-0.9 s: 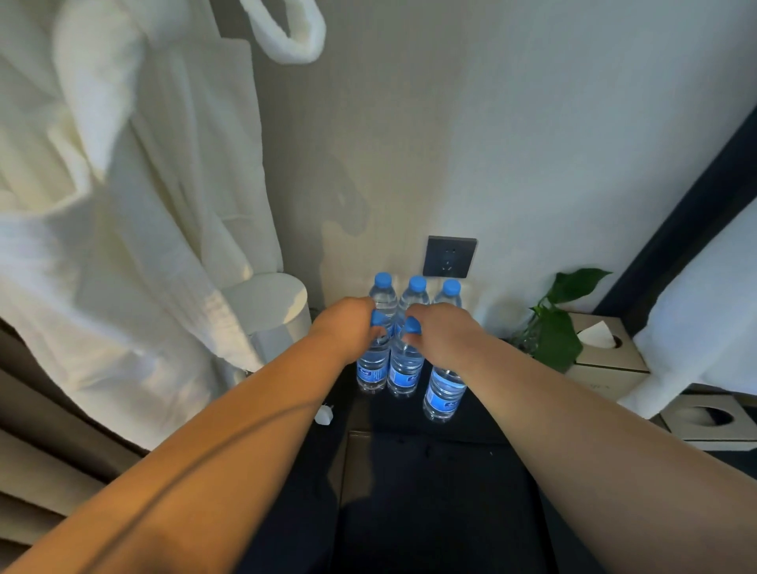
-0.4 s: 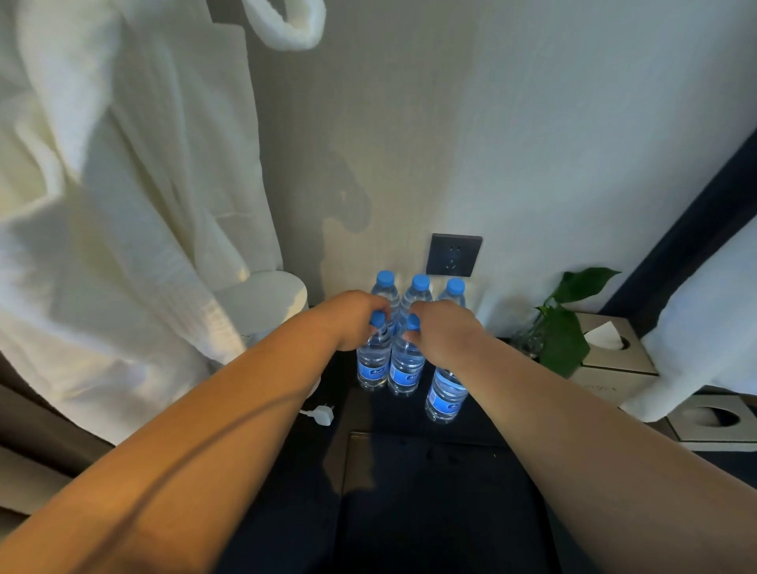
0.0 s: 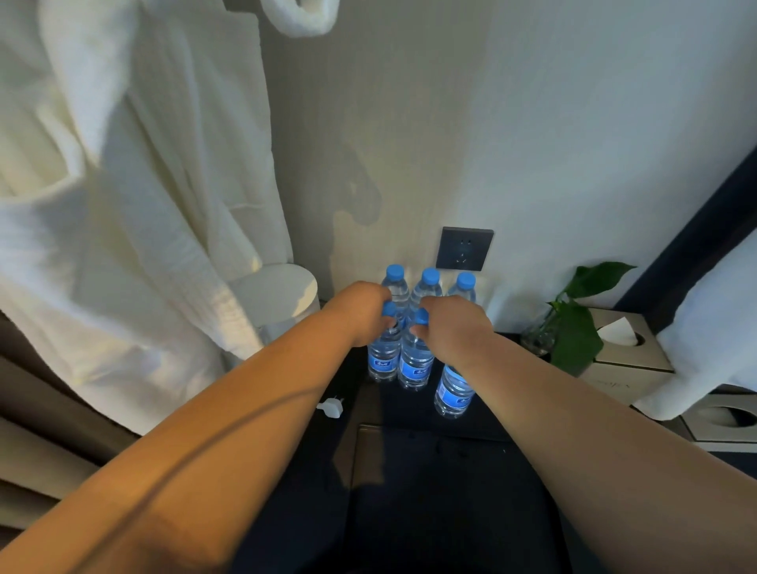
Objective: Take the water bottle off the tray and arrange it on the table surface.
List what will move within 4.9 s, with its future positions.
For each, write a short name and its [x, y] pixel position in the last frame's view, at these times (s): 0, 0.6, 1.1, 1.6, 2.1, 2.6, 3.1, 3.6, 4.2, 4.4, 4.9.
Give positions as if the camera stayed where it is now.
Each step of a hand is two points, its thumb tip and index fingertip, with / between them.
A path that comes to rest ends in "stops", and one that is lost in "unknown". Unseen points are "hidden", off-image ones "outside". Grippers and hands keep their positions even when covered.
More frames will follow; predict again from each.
blue-capped water bottle: [457, 380] [457, 380] [457, 380] [457, 380] [457, 380] [457, 380] [457, 380] [457, 380] [460, 367] [456, 345] [457, 343]
left hand: [391, 318]/[384, 310] [388, 311]/[384, 302] [392, 308]/[387, 302] [393, 306]/[389, 298] [394, 306]/[391, 296] [394, 305]/[390, 297] [395, 304]/[390, 297] [395, 306]/[390, 295] [409, 325]/[410, 287] [411, 330]/[415, 289] [414, 337]/[419, 290]
right hand: [416, 320]/[425, 311] [413, 318]/[430, 313] [422, 313]/[424, 293] [418, 310]/[428, 293] [414, 312]/[426, 294] [416, 309]/[428, 295] [415, 306]/[429, 293] [424, 316]/[446, 312] [454, 330]/[470, 315] [454, 319]/[465, 302] [479, 317]/[466, 295]

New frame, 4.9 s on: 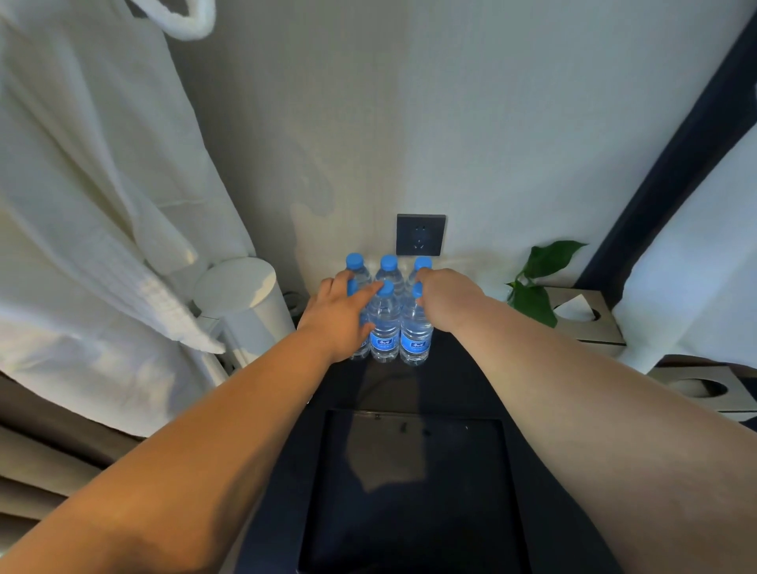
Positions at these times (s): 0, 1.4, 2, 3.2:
blue-capped water bottle: [416, 327] [415, 327] [416, 326] [419, 366]
left hand: [372, 322]/[375, 277] [370, 321]/[376, 278] [372, 330]/[371, 274] [340, 487]/[324, 435]
right hand: [434, 301]/[423, 280] [411, 296]/[426, 280] [419, 303]/[434, 286] [468, 476]/[493, 450]

